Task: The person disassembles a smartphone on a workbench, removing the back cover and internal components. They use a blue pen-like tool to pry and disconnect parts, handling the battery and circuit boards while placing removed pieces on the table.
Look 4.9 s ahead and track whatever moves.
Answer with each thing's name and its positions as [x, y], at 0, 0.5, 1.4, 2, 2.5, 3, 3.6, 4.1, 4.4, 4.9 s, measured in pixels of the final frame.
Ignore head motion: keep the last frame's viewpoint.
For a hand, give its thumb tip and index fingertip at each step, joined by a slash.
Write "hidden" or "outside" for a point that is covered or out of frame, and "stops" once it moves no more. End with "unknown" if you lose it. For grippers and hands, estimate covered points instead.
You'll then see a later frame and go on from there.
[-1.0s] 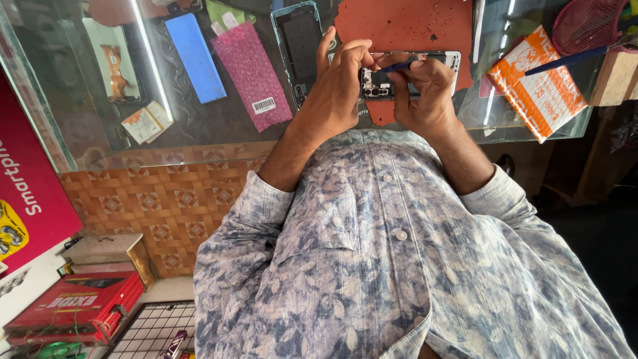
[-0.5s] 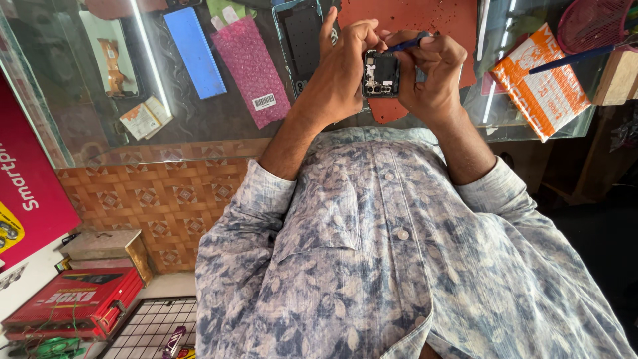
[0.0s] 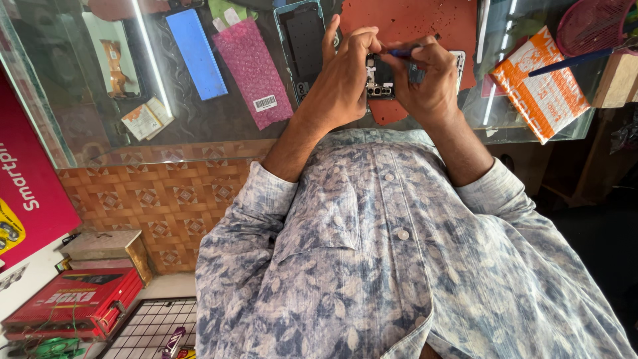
blue pen-like screwdriver: [401, 52] [398, 49] [399, 50] [400, 50] [420, 86] [410, 110] [403, 103] [406, 101] [390, 97] [399, 74]
left hand: [366, 81]/[375, 34] [299, 44]/[305, 31] [318, 5]/[310, 5] [267, 52]/[240, 40] [353, 93]/[327, 69] [369, 98]/[346, 74] [371, 91]/[349, 69] [373, 90]/[352, 69] [370, 84]/[349, 62] [366, 82]/[358, 56]
right hand: [391, 53]/[419, 48] [395, 55]/[418, 41] [392, 49]/[411, 41] [393, 49]/[415, 44] [401, 90]/[451, 85] [391, 112]/[440, 117] [390, 105]/[424, 108] [391, 101]/[424, 105] [380, 99]/[409, 94] [396, 79]/[416, 66]

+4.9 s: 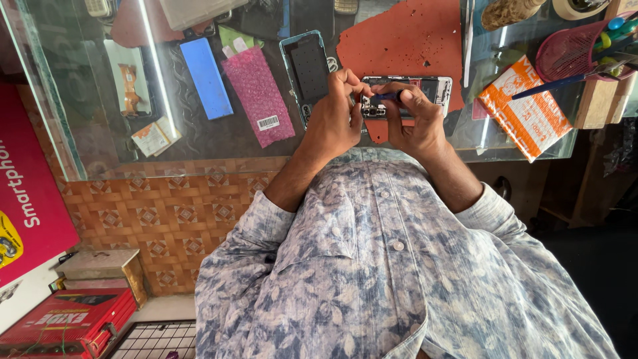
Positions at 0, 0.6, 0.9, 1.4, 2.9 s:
left hand: [359, 104]/[352, 80] [365, 105]/[364, 77] [365, 110]/[367, 82] [361, 113]/[366, 84] [377, 129]/[363, 70]
right hand: [387, 101]/[403, 89] [399, 97]/[418, 86] [400, 100]/[418, 93] [397, 105]/[408, 96] [379, 111]/[402, 99]

